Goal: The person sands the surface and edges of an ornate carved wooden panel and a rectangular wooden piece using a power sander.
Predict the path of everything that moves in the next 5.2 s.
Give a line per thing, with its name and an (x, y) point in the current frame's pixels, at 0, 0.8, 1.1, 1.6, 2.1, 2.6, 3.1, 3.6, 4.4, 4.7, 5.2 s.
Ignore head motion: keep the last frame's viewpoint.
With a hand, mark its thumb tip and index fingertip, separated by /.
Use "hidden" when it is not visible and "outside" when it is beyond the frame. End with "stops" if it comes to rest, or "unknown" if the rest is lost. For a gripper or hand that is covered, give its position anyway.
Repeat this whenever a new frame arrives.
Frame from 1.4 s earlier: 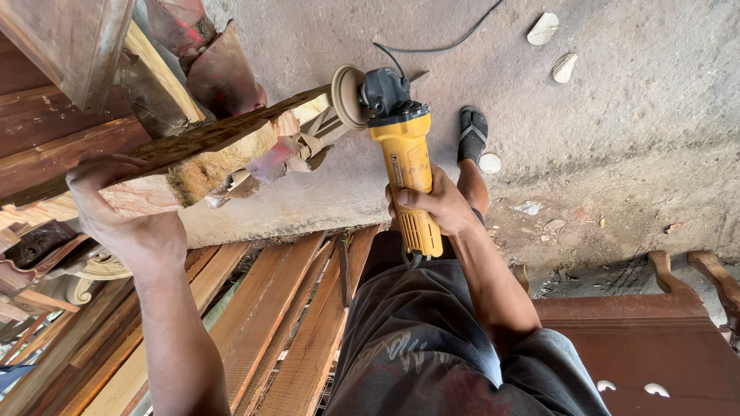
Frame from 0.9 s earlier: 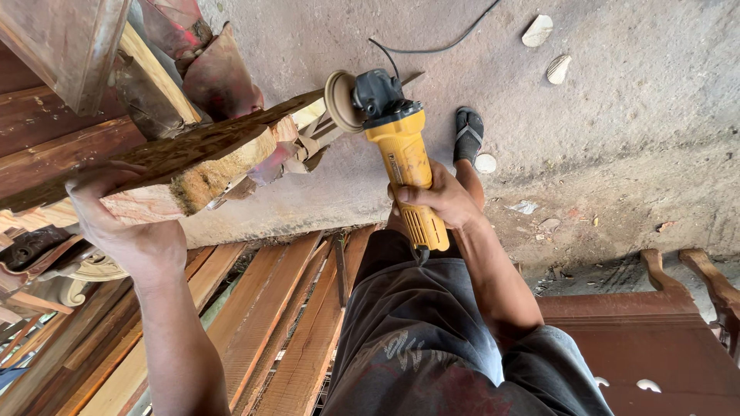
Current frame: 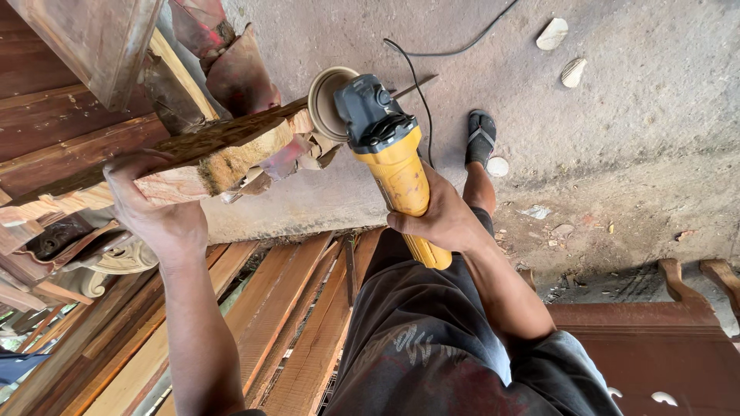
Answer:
yellow angle grinder sander: (393, 168) (405, 147) (412, 143) (407, 171) (364, 220) (353, 220) (376, 205) (349, 233) (348, 218) (369, 207) (374, 207)
ornate carved wooden panel: (185, 165) (194, 160) (197, 159) (170, 172) (128, 204) (125, 200) (129, 193) stops
left hand: (179, 167)/(161, 168) (167, 169)/(156, 171) (171, 169)/(151, 172) (186, 168)/(158, 164) (205, 183)/(179, 171) (199, 175)/(175, 167) (199, 170)/(170, 164) (202, 168)/(170, 160) (199, 167)/(168, 159) (203, 169)/(171, 162) (201, 173)/(173, 161)
right hand: (389, 224)/(387, 165) (405, 191)/(396, 163) (408, 183)/(401, 156) (396, 231)/(403, 189) (368, 296)/(361, 252) (360, 288)/(348, 235) (371, 273)/(367, 228) (354, 304)/(338, 251) (357, 287)/(341, 242) (370, 273)/(362, 231) (379, 278)/(365, 236)

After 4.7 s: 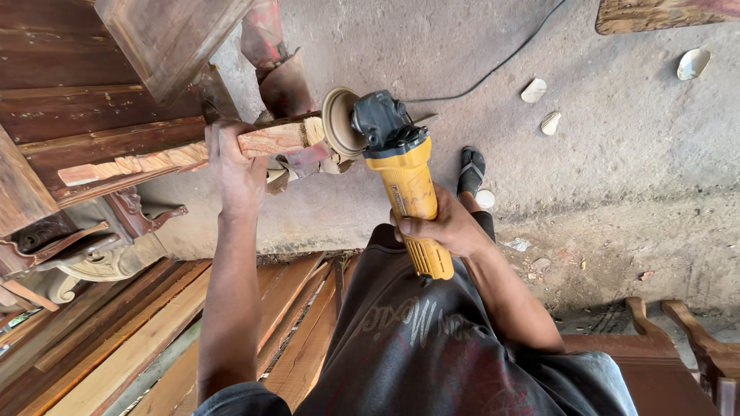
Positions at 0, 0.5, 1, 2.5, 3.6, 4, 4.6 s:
yellow angle grinder sander: (405, 179) (412, 176) (403, 180) (459, 162) (369, 247) (388, 258) (345, 267)
ornate carved wooden panel: (206, 150) (206, 151) (201, 154) (199, 145) (181, 117) (199, 146) (215, 104)
left hand: (267, 143)/(249, 131) (264, 147)/(249, 131) (267, 146)/(249, 133) (182, 168)/(131, 134) (117, 168)/(103, 168) (154, 166)/(130, 160) (164, 101)/(148, 77)
right hand: (403, 230)/(395, 202) (413, 229)/(399, 203) (405, 231)/(395, 205) (442, 217)/(445, 182) (343, 281)/(365, 245) (357, 292)/(382, 257) (312, 284)/(344, 264)

